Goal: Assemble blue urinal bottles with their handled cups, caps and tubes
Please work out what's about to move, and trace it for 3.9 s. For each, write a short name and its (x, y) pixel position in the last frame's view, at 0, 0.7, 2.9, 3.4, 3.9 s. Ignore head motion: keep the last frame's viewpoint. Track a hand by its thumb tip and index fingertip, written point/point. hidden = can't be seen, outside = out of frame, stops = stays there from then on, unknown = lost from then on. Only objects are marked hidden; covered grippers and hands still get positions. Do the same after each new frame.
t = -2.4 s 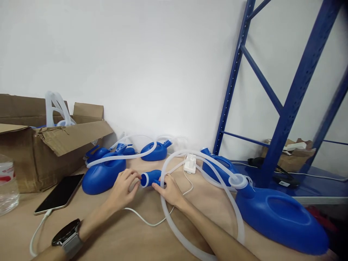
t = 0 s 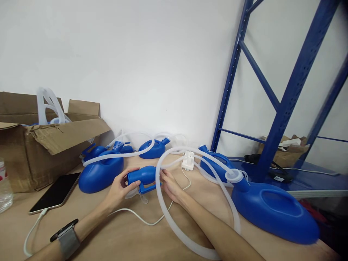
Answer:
long translucent tube with cap: (188, 241) (188, 243) (181, 228) (182, 232) hidden
left hand: (141, 180)/(139, 170) (136, 174)/(137, 171) (140, 181)/(141, 164) (145, 178)/(143, 166) (144, 176)/(142, 166)
right hand: (159, 170)/(155, 169) (157, 172)/(154, 176) (163, 142)/(161, 143) (163, 142)/(161, 143) unknown

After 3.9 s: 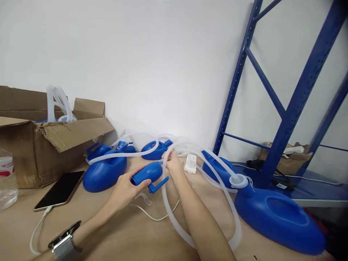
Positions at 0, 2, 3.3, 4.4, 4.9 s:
long translucent tube with cap: hidden (189, 236) (155, 249) hidden (153, 225)
large blue urinal bottle: (278, 219) (278, 219) (230, 204) (229, 213) (230, 217)
left hand: (150, 178)/(147, 167) (147, 167)/(143, 159) (160, 179)/(156, 178) unknown

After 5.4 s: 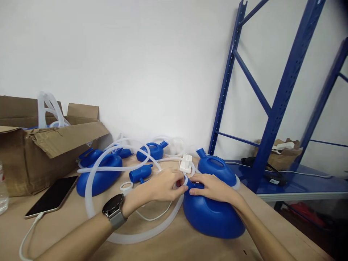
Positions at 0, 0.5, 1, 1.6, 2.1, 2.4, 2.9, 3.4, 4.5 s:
small blue handled cup: (141, 173) (141, 173) (141, 173) (141, 173) (141, 173) (141, 173) (129, 178) (141, 185) (143, 187)
white plastic ring: (185, 181) (185, 187) (184, 189) (184, 187) hidden hidden hidden (142, 184) (137, 182)
large blue urinal bottle: (213, 211) (213, 214) (210, 215) (210, 214) (213, 202) (214, 198) stops
left hand: (186, 186)/(181, 189) (189, 200)/(177, 193) (183, 200)/(177, 197) (189, 200)/(177, 193) (140, 183)/(133, 188) (131, 180)/(129, 183) (128, 173)/(124, 179) (148, 188)/(149, 173) (144, 181)/(144, 173)
right hand: (188, 191)/(188, 188) (189, 207)/(198, 196) (187, 204)/(199, 197) (187, 205)/(199, 197) (193, 189)/(194, 179) (165, 182)/(156, 170) (134, 189)/(135, 171) (152, 190)/(149, 175) (145, 204)/(150, 175)

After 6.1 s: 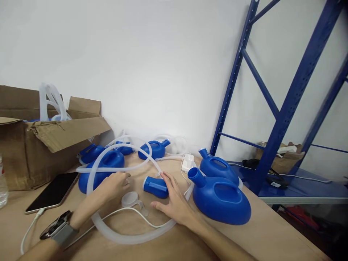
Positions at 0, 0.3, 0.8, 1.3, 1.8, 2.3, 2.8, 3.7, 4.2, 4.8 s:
small blue handled cup: (156, 187) (160, 198) (160, 198) (160, 198) (160, 198) (160, 198) (156, 198) (144, 169) (141, 173) (132, 170)
white plastic ring: hidden (163, 182) (195, 177) (191, 188) (191, 178) (192, 168) stops
white plastic ring: (146, 183) (144, 186) (140, 189) (140, 189) (140, 189) (140, 189) (136, 182) (129, 167) (128, 169) (119, 163)
long translucent tube with cap: (136, 239) (136, 239) (136, 239) (136, 239) (136, 239) (136, 239) (136, 239) (149, 227) (147, 224) (147, 226)
large blue urinal bottle: (221, 199) (219, 199) (217, 209) (217, 211) (216, 213) (217, 210) (221, 198) stops
right hand: (154, 203)/(159, 173) (212, 181)/(212, 171) (212, 190)/(213, 184) (210, 191)/(212, 186) (209, 192)/(210, 187) (210, 188)/(212, 184) (177, 182)/(171, 174) (166, 161)/(164, 163) (166, 170)/(163, 168) (126, 214)/(124, 192)

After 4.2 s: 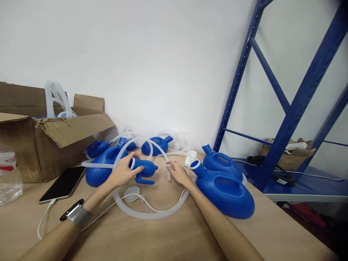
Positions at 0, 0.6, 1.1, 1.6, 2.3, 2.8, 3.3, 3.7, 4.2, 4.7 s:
small blue handled cup: (144, 167) (135, 164) (134, 162) (151, 176) (156, 177) (157, 177) (152, 168) (152, 172) (153, 173) (150, 171)
white plastic ring: (132, 164) (123, 158) (126, 158) (150, 179) (171, 168) (170, 169) (161, 158) (163, 161) (165, 162) (161, 160)
translucent cap with tether: (132, 194) (131, 194) (167, 168) (158, 172) (173, 168) (171, 167) (162, 156) (164, 159) (166, 161) (163, 158)
left hand: (143, 165)/(139, 161) (134, 156)/(131, 157) (139, 158)/(131, 152) (159, 178)/(156, 159) (160, 179)/(158, 162) (163, 183)/(159, 168) (155, 172)/(154, 154) (156, 176)/(155, 157) (156, 178)/(156, 158) (156, 175)/(154, 156)
right hand: (169, 166)/(166, 164) (130, 207)/(129, 186) (163, 167)/(162, 160) (152, 183)/(156, 162) (170, 167)/(169, 158) (157, 194)/(168, 157) (173, 169)/(168, 158) (171, 173)/(169, 179) (169, 174)/(170, 177) (168, 172)/(172, 174)

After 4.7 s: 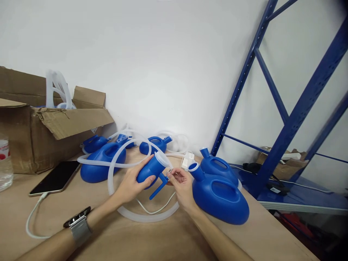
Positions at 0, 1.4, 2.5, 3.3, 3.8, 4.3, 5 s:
small blue handled cup: (152, 170) (150, 167) (150, 166) (151, 168) (141, 160) (136, 162) (139, 165)
white plastic ring: (161, 159) (159, 158) (158, 155) (160, 160) (145, 152) (132, 153) (131, 157)
translucent cap with tether: (163, 158) (160, 156) (159, 153) (161, 158) (145, 150) (131, 152) (130, 155)
left hand: (154, 175)/(153, 155) (153, 172)/(151, 154) (152, 167)/(149, 154) (154, 170)/(151, 155) (146, 163)/(138, 154) (143, 159)/(126, 145) (143, 161)/(129, 151)
right hand: (167, 172)/(170, 175) (165, 180)/(160, 171) (164, 179)/(162, 168) (162, 184)/(156, 174) (173, 182)/(173, 169) (171, 182)/(170, 174) (167, 183)/(173, 171)

